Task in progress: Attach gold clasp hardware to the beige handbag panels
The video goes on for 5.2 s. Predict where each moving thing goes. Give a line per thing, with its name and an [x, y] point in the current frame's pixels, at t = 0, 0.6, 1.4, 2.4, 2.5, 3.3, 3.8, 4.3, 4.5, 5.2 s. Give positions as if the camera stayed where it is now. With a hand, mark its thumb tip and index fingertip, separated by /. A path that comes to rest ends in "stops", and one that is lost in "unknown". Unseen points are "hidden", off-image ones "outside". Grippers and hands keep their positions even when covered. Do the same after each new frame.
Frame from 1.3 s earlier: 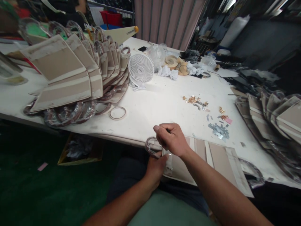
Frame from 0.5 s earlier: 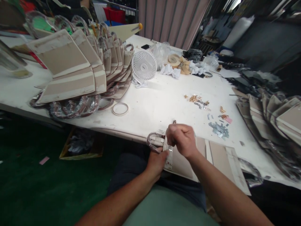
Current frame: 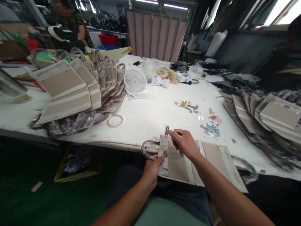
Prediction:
small metal backing plate: hidden [186, 135] [186, 135] [187, 135] [188, 135] [162, 139] [162, 138] [164, 137] [164, 137] [166, 138]
left hand: [166, 157]/[166, 156] [156, 152]/[150, 139] [163, 150]/[165, 139] [162, 150]/[163, 139] [162, 150]/[163, 139] [160, 144]/[163, 137] [160, 144]/[162, 136] [163, 141]/[164, 135] [163, 140]/[165, 138] [163, 140]/[164, 139]
right hand: [169, 132]/[173, 143] [169, 140]/[169, 141] [169, 142]/[167, 143] [189, 136]/[188, 136] [189, 135]/[188, 136] [166, 140]/[164, 141] [166, 140]/[164, 140] [166, 140]/[165, 140] [167, 139]/[167, 140] [170, 140]/[169, 141]

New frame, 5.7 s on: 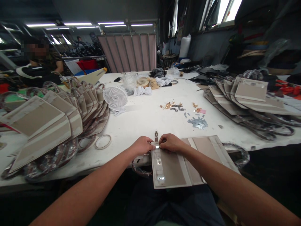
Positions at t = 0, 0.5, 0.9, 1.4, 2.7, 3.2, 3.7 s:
right hand: [162, 148]/[160, 146] [161, 147]/[159, 146] [163, 148]/[159, 147] [163, 131]/[163, 133] [149, 124]/[153, 136] [139, 129]/[146, 138] [141, 134]/[148, 141]

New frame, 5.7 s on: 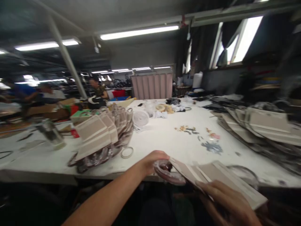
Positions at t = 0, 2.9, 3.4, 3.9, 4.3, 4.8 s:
beige and brown handbag panel: [207, 181] hidden hidden [204, 188] [198, 185] [186, 181]
hand tool with wrapped handle: hidden hidden hidden hidden [210, 201] [224, 193]

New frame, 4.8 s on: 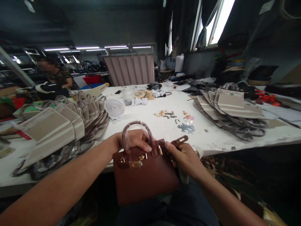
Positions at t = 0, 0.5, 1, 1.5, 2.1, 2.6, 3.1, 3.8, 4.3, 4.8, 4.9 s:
beige and brown handbag panel: [147, 174] [155, 165] [157, 158] [153, 159] [150, 176] [160, 170] [162, 165] [158, 153] [156, 126] [161, 157] [161, 158]
hand tool with wrapped handle: [183, 176] [187, 168] [186, 163] [186, 163] [187, 157] [188, 153] [191, 150] [185, 140] [182, 123] [186, 157] [187, 157]
left hand: [155, 151]/[157, 152] [142, 124]/[152, 135] [146, 138]/[142, 127] [141, 139]/[138, 130] [127, 132]/[127, 122] [144, 129]/[142, 125] [150, 132]/[147, 128] [148, 126]/[146, 122] [149, 111]/[145, 105] [153, 142]/[149, 145] [153, 141]/[149, 145]
right hand: [166, 142]/[169, 157] [176, 137]/[176, 149] [177, 132]/[177, 144] [177, 131]/[176, 142] [178, 124]/[177, 137] [176, 126]/[176, 136] [179, 125]/[181, 138] [174, 117]/[176, 127] [180, 103]/[180, 113] [168, 138]/[174, 146] [167, 138]/[173, 146]

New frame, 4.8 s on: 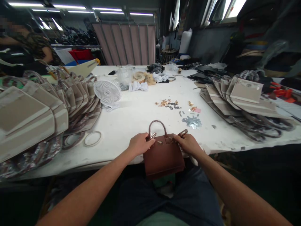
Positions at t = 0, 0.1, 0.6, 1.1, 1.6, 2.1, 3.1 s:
beige and brown handbag panel: [163, 158] [163, 158] [165, 163] [164, 158] [164, 158] [164, 158] [178, 148]
hand tool with wrapped handle: [193, 160] [194, 160] [164, 140] [156, 127] [156, 129] [156, 129] hidden
right hand: [173, 135]/[179, 145] [171, 136]/[177, 144] [163, 112]/[164, 123] [150, 109]/[153, 117] [149, 111]/[152, 119] [148, 112]/[151, 119] [197, 153]/[195, 147]

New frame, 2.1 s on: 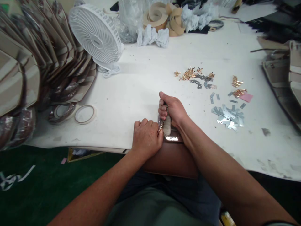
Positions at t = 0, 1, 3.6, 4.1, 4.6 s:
beige and brown handbag panel: [170, 159] [180, 141] hidden hidden outside
beige and brown handbag panel: [10, 85] hidden hidden outside [132, 152]
right hand: [159, 90]/[163, 103] [235, 194]/[231, 175] unknown

